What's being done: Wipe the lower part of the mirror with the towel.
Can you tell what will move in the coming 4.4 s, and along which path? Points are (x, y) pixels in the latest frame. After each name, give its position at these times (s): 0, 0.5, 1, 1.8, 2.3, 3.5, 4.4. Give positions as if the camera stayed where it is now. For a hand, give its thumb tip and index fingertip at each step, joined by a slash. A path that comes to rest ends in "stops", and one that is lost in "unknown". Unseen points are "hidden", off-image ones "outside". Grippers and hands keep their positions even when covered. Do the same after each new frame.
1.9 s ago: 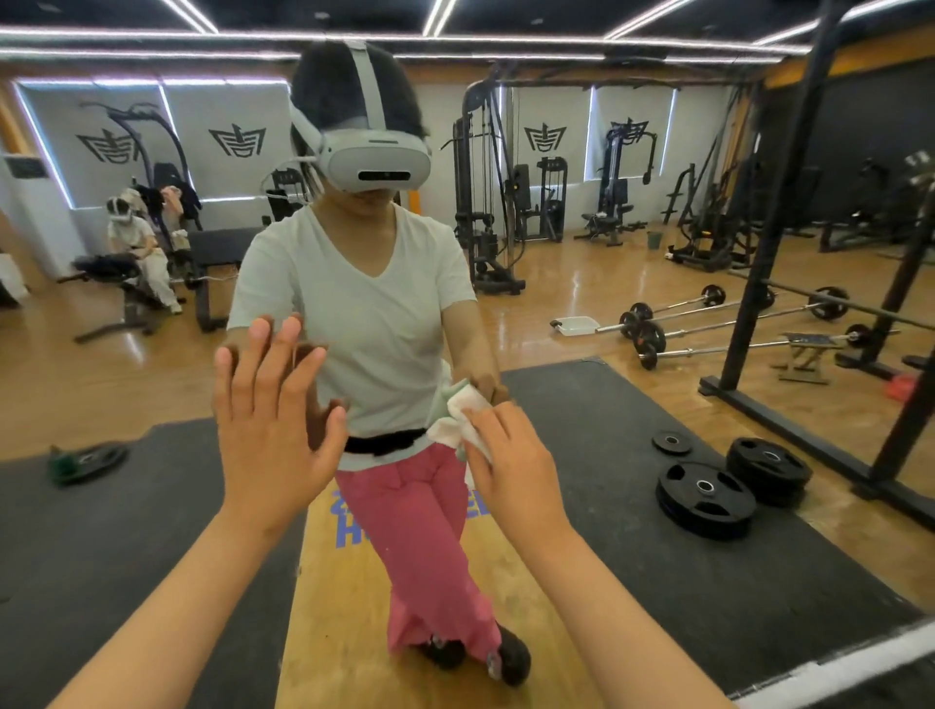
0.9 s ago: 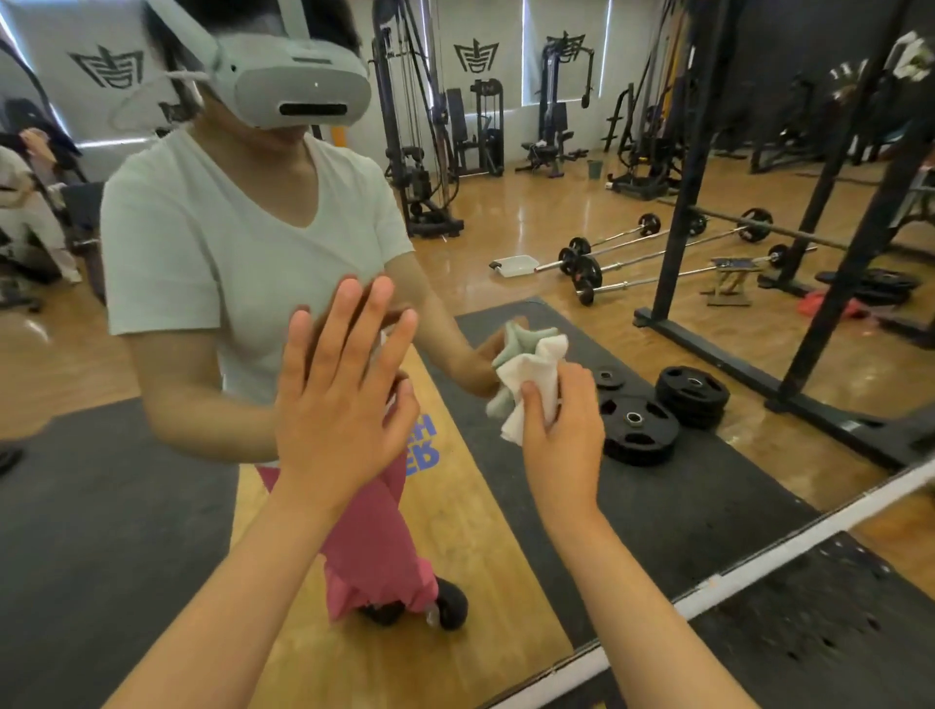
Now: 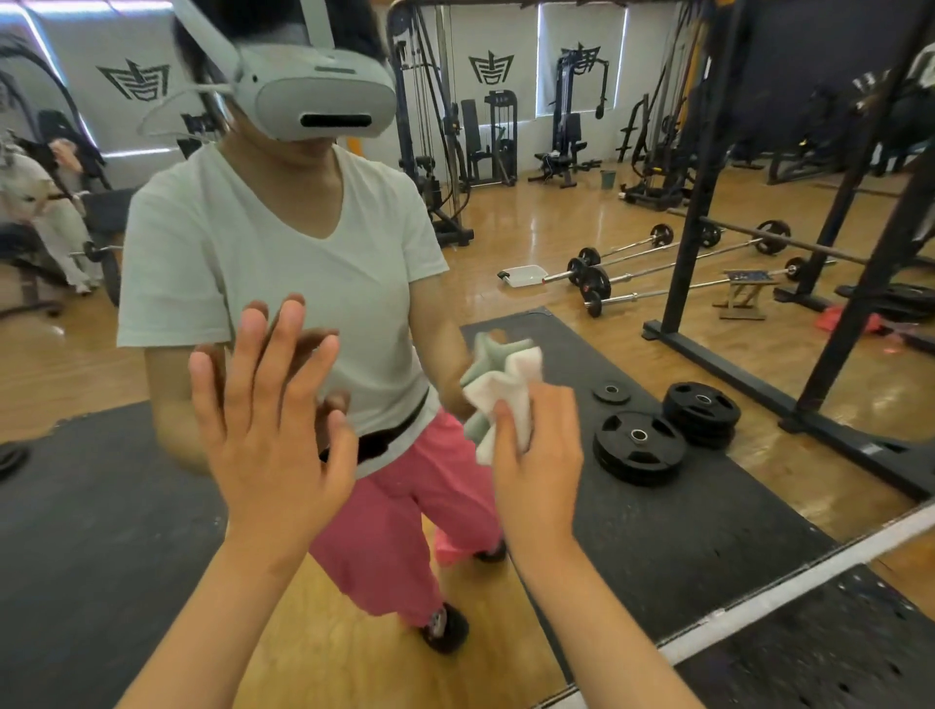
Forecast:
white towel: (505, 398) (614, 372) (718, 347) (783, 333) (816, 320) (868, 303) outside
left hand: (324, 394)/(320, 321) (561, 374)/(579, 295) (660, 321)/(686, 255) (731, 318)/(747, 254) (764, 289)/(787, 235) (762, 289)/(796, 230) (894, 255)/(929, 204)
right hand: (505, 407)/(511, 389) (615, 378)/(624, 357) (715, 350)/(722, 348) (775, 332)/(786, 327) (821, 319)/(823, 314) (868, 300)/(876, 276) outside

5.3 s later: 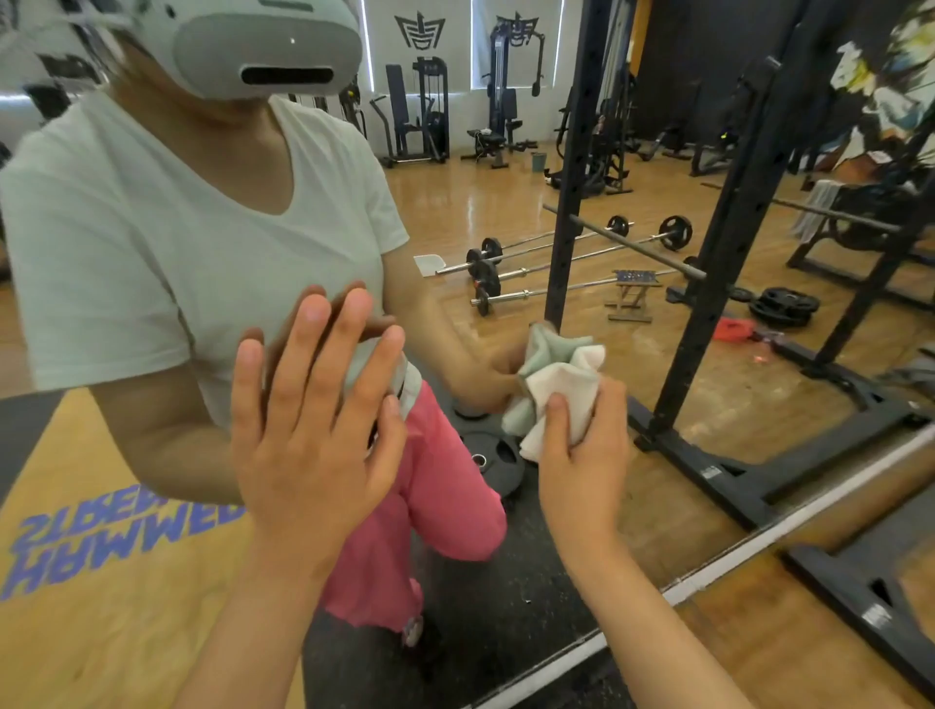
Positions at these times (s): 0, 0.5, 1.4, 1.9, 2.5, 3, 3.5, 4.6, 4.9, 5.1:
white towel: (564, 395) (542, 392) (667, 354) (825, 313) (800, 320) (811, 297) (891, 255) (909, 284) outside outside
left hand: (371, 380)/(378, 312) (525, 370)/(521, 301) (690, 301)/(696, 229) (751, 283)/(803, 204) (743, 286)/(777, 228) (743, 285)/(777, 228) (789, 285)/(796, 235) (902, 270)/(920, 228) (884, 276)/(928, 227) (885, 275)/(924, 227)
right hand: (555, 392)/(566, 383) (535, 404)/(547, 365) (651, 370)/(662, 340) (817, 309)/(823, 306) (802, 318)/(805, 307) (811, 300)/(817, 290) (892, 252)/(895, 247) (908, 281)/(906, 270) outside outside

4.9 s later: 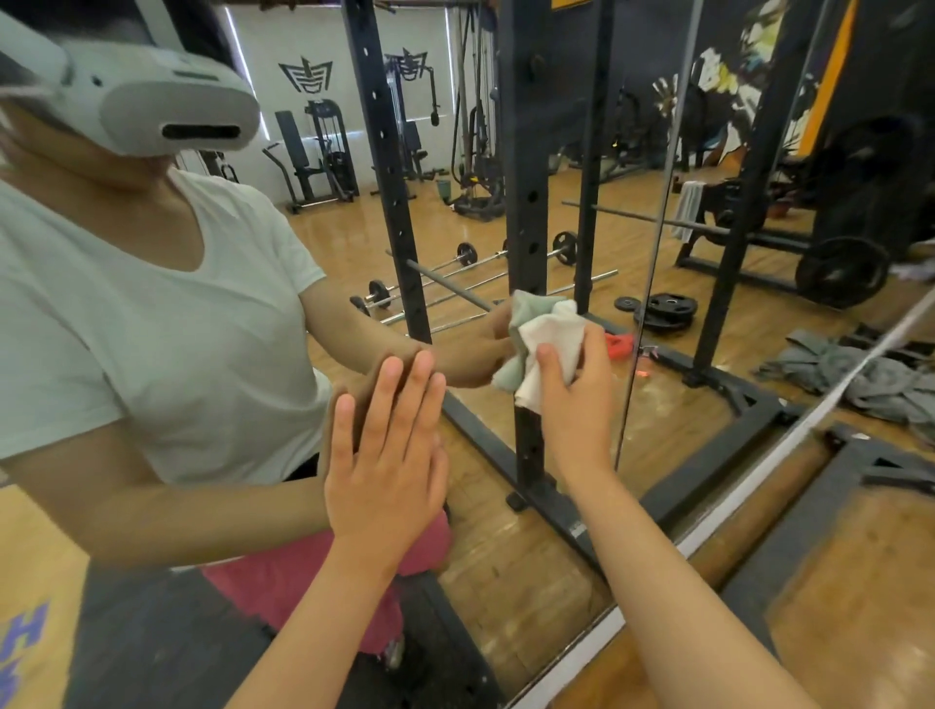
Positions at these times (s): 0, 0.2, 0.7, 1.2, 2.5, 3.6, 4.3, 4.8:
white towel: (551, 345) (548, 367) (471, 450) (617, 369) (608, 393) (552, 446) (555, 444) (553, 437)
left hand: (422, 424)/(427, 361) (423, 424)/(428, 360) (418, 423)/(422, 363) (421, 423)/(422, 368) (443, 417)/(437, 363) (440, 417)/(438, 364) stops
right hand: (543, 341)/(556, 320) (543, 365)/(549, 355) (475, 451)/(476, 417) (613, 365)/(618, 360) (605, 390)/(610, 374) (550, 442)/(550, 424) (553, 443)/(554, 419) (554, 444)/(563, 426)

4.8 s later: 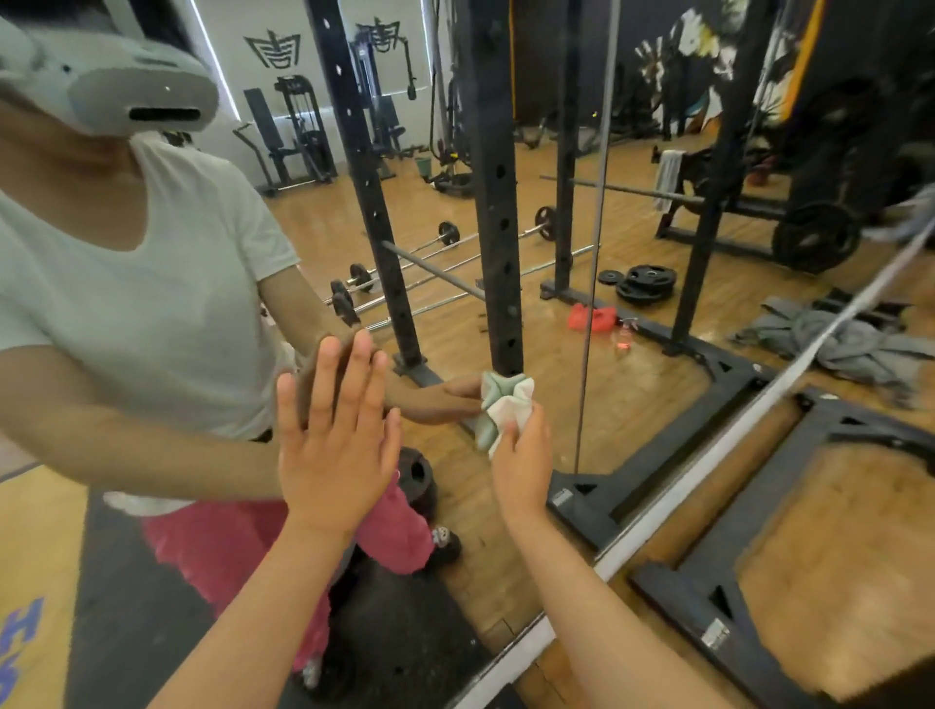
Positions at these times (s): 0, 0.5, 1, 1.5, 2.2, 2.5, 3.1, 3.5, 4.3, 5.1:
white towel: (510, 409) (510, 405) (509, 406) (582, 359) (556, 385) (574, 380) (530, 406) (467, 434) (413, 475) (429, 465)
left hand: (384, 399)/(367, 339) (385, 404)/(372, 342) (385, 405)/(368, 346) (386, 406)/(372, 348) (387, 409)/(371, 353) (389, 410)/(373, 352) (391, 409)/(381, 352) (390, 408)/(372, 352) (386, 403)/(372, 343) (187, 473)/(209, 407)
right hand: (510, 417)/(520, 399) (513, 413)/(518, 404) (510, 414)/(521, 398) (579, 366)/(590, 357) (556, 392)/(562, 374) (567, 382)/(577, 371) (527, 405)/(533, 391) (466, 436)/(473, 419) (406, 474)/(418, 453) (423, 469)/(439, 444)

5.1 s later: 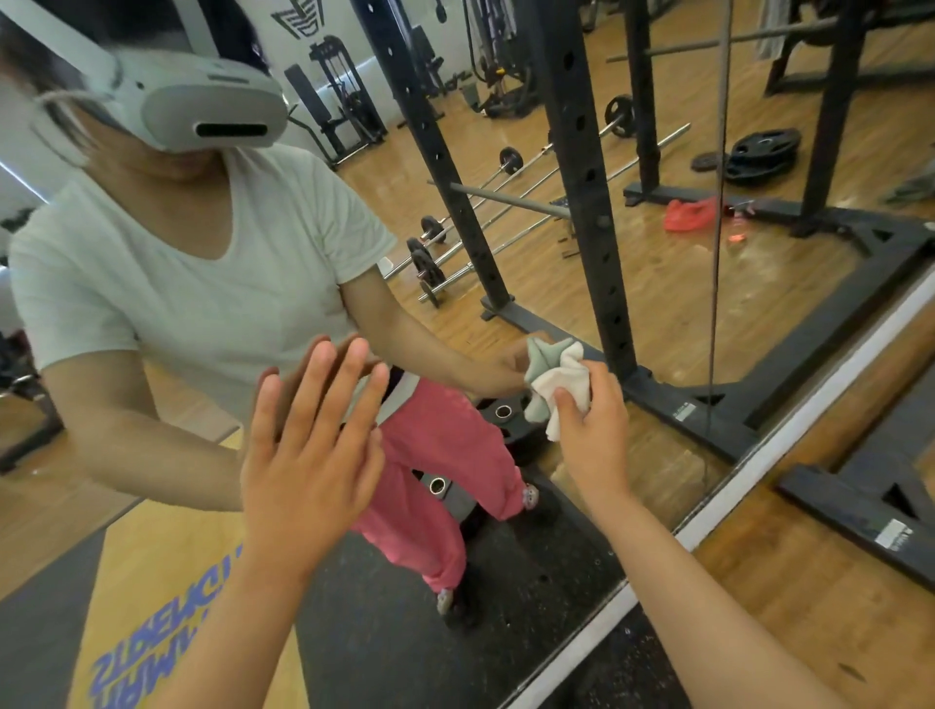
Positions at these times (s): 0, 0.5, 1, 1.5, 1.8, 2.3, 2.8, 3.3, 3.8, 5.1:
white towel: (562, 384) (486, 444) (478, 457) (522, 451) (518, 474) (484, 479) (350, 598) (426, 515) (355, 595) (291, 630)
left hand: (361, 413)/(367, 351) (368, 414)/(367, 352) (368, 420)/(372, 352) (370, 418)/(369, 354) (369, 417)/(371, 354) (368, 433)/(378, 369) (169, 633)/(174, 566) (188, 635)/(181, 582) stops
right hand: (558, 389)/(569, 363) (489, 455)/(492, 422) (475, 471)/(488, 441) (521, 466)/(527, 442) (512, 485)/(520, 465) (483, 488)/(489, 464) (348, 617)/(356, 579) (423, 535)/(434, 500) (358, 606)/(356, 577) (302, 629)/(289, 603)

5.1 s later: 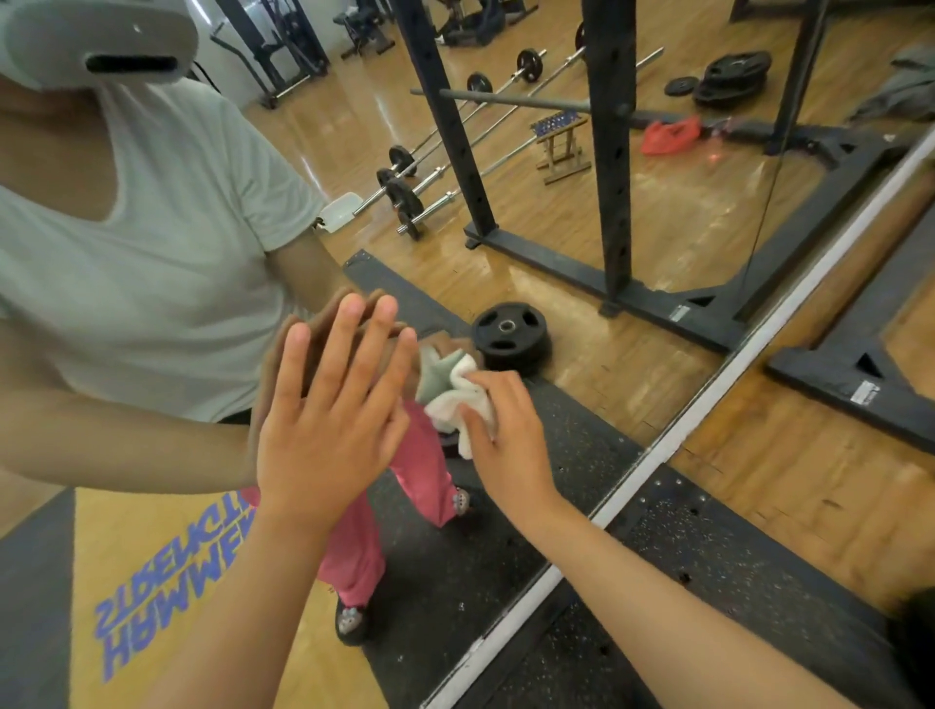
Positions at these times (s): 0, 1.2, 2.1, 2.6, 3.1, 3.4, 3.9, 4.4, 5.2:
white towel: (460, 402) (475, 435) (348, 550) (463, 417) (282, 594) (370, 513) (428, 447) (395, 514) (300, 624)
left hand: (385, 378)/(395, 311) (388, 384)/(398, 312) (186, 533)/(178, 465) (185, 531)/(167, 465) (191, 537)/(174, 469) (196, 540)/(180, 470) (200, 540)/(172, 471) (182, 532)/(173, 466) (129, 683)/(140, 609)
right hand: (466, 405)/(460, 373) (471, 447)/(482, 422) (342, 549)/(344, 537) (455, 419)/(470, 399) (284, 589)/(284, 566) (370, 520)/(363, 496) (424, 471)/(436, 436) (402, 516)/(401, 493) (309, 624)/(301, 605)

